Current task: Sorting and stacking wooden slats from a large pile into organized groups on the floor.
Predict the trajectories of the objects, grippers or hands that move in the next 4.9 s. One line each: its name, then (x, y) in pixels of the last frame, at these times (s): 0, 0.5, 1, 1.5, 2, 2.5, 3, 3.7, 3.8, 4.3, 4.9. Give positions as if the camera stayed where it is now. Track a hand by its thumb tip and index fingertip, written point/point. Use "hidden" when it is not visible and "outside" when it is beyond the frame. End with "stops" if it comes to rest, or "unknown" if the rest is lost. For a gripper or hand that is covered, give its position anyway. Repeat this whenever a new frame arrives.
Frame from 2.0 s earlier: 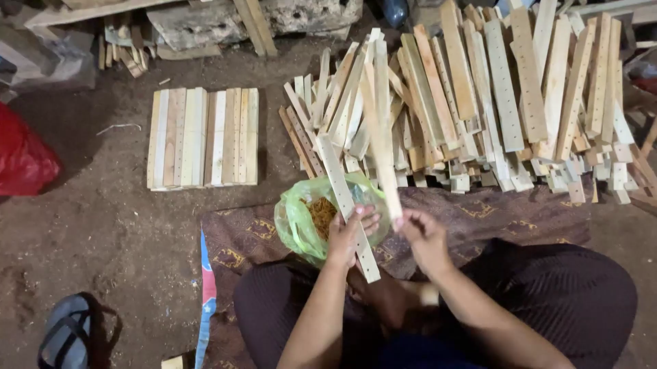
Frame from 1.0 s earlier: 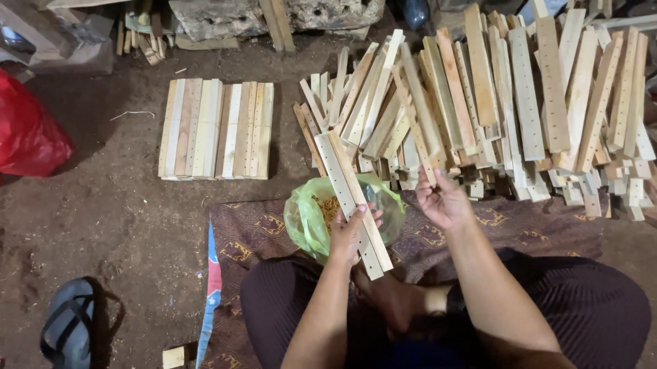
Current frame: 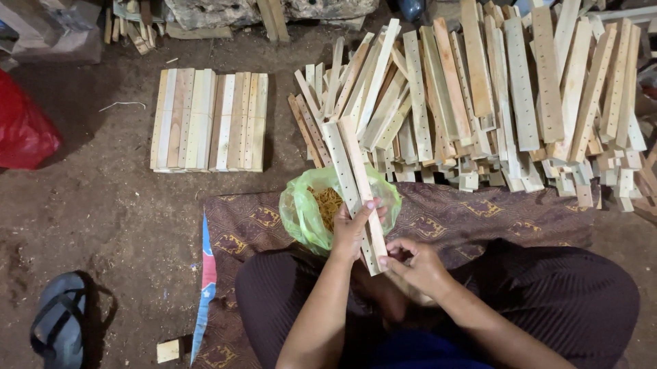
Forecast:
bundle of drilled wooden slats: (355, 195) (361, 198) (367, 199) (357, 207) (352, 203) (354, 207) (361, 203) (347, 202) (346, 204) (348, 214) (348, 214)
left hand: (371, 203)/(365, 202) (379, 204)/(371, 203) (383, 206)/(376, 205) (372, 202)/(370, 196) (370, 198)/(366, 191) (372, 207)/(371, 192) (377, 206)/(376, 195) (368, 206)/(364, 194) (367, 205)/(362, 197) (352, 200)/(355, 187) (353, 199)/(353, 187)
right hand: (384, 264)/(388, 250) (379, 260)/(388, 233) (382, 255)/(388, 230) (377, 255)/(378, 254) (437, 211)/(393, 221) (381, 254)/(379, 255) (378, 247)/(387, 256) (392, 252)/(386, 224) (393, 253)/(385, 228) (384, 254)/(376, 258) (387, 253)/(378, 262)

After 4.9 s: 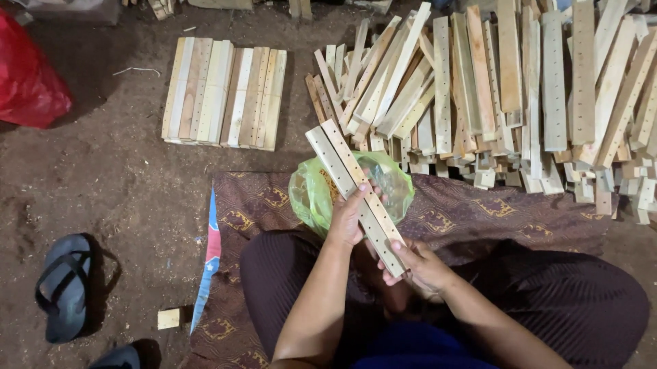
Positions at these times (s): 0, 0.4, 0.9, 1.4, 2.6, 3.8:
bundle of drilled wooden slats: (358, 199) (360, 199) (349, 196) (303, 182) (368, 207) (380, 215)
left hand: (366, 184)/(366, 172) (374, 191)/(371, 177) (361, 182)/(361, 174) (304, 163)/(308, 160) (386, 206)/(384, 191) (398, 215)/(402, 200)
right hand: (394, 241)/(383, 250) (393, 244)/(385, 254) (388, 234)/(374, 247) (335, 192)/(344, 189) (394, 190)/(396, 188) (417, 197)/(421, 202)

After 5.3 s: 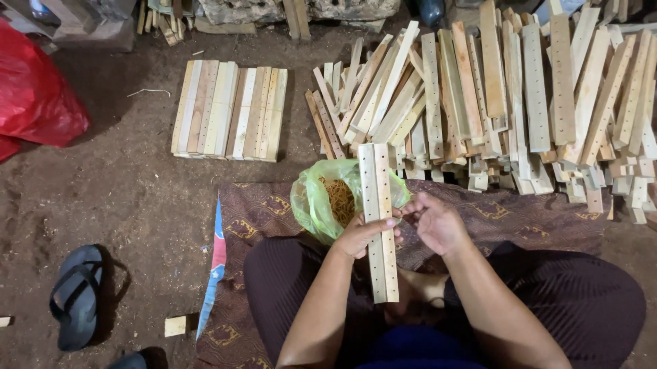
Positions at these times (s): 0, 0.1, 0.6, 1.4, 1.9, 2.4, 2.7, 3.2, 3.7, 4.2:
bundle of drilled wooden slats: (379, 222) (381, 223) (405, 238) (399, 253) (395, 243) (380, 237) (396, 232) (402, 249) stops
left hand: (395, 220)/(399, 212) (397, 224)/(402, 211) (416, 254)/(420, 250) (410, 267)/(417, 257) (406, 247)/(406, 236) (395, 225)/(399, 215) (415, 232)/(407, 223) (419, 258)/(419, 253) (419, 253)/(415, 247) (415, 246)/(408, 240)
right hand: (419, 192)/(414, 206) (427, 187)/(414, 198) (431, 187)/(426, 159) (442, 181)/(414, 167) (408, 206)/(408, 201) (450, 190)/(456, 215) (436, 184)/(436, 157) (413, 189)/(412, 163) (415, 185)/(408, 174) (410, 191)/(393, 191)

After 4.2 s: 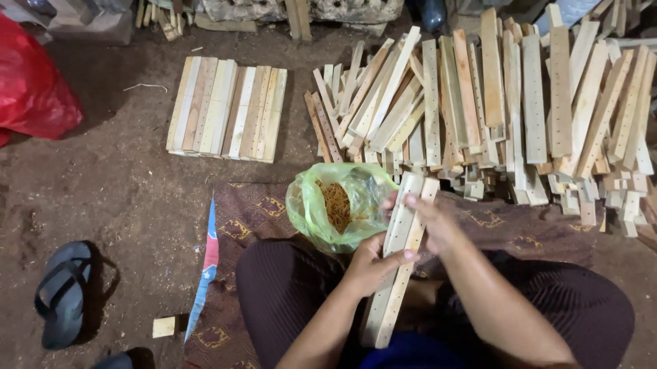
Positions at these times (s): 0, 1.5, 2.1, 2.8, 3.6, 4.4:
bundle of drilled wooden slats: (399, 259) (417, 219) (414, 215) (406, 211) (404, 210) (352, 171)
left hand: (412, 252)/(405, 246) (404, 279)/(402, 267) (391, 249)/(383, 251) (398, 248)/(389, 255) (412, 254)/(401, 255) (357, 216)/(348, 209)
right hand: (408, 197)/(391, 196) (433, 186)/(406, 187) (417, 188)/(416, 193) (411, 193)/(410, 188) (403, 185)/(395, 192) (357, 154)/(363, 158)

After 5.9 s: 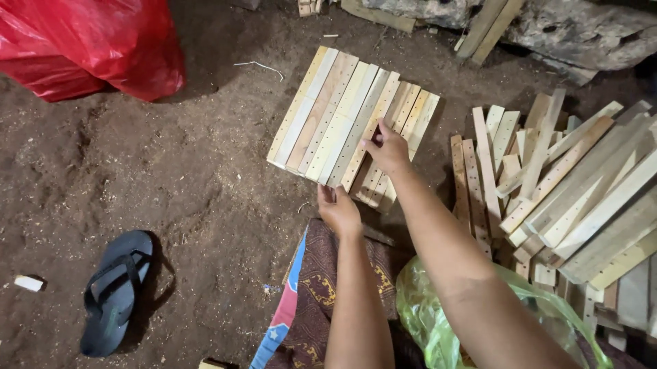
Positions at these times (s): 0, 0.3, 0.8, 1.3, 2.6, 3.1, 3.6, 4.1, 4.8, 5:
bundle of pale wooden slats: hidden hidden hidden outside (564, 327) outside (586, 350) (577, 345) outside outside
left hand: (340, 189)/(320, 185) (342, 192)/(316, 189) (518, 309)/(505, 275) (505, 313)/(493, 308) (552, 344)/(550, 337) outside outside outside/(589, 368) outside outside
right hand: (363, 142)/(381, 121) (363, 177)/(375, 144) (495, 234)/(505, 210) (620, 244)/(623, 228) outside outside outside outside outside outside

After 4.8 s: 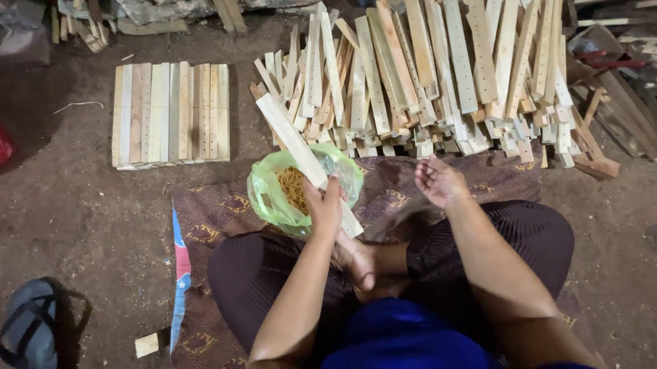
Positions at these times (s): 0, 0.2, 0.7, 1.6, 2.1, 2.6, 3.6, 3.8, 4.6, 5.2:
bundle of pale wooden slats: (309, 166) (307, 168) (315, 169) (335, 182) (339, 176) (338, 173) (337, 184) (344, 183) (329, 188) (332, 193)
pinkish wooden slat: (398, 56) (398, 56) (398, 56) (398, 56) (398, 64) (355, 174) (348, 178) (355, 177) hidden hidden
left hand: (334, 176)/(324, 172) (332, 179)/(323, 174) (338, 182)/(330, 176) (354, 187)/(348, 192) (360, 184)/(351, 186) (363, 178)/(349, 178) (355, 199)/(341, 189) (363, 198)/(348, 191) (346, 196)/(336, 196) (337, 193)/(336, 193)
right hand: (433, 154)/(425, 160) (460, 167)/(465, 168) (560, 173)/(563, 169) (415, 76)/(430, 69) (403, 106)/(411, 109) (369, 216)/(376, 215) (425, 126)/(425, 124) (391, 214)/(389, 207) (355, 240)/(358, 220) (350, 243)/(355, 219)

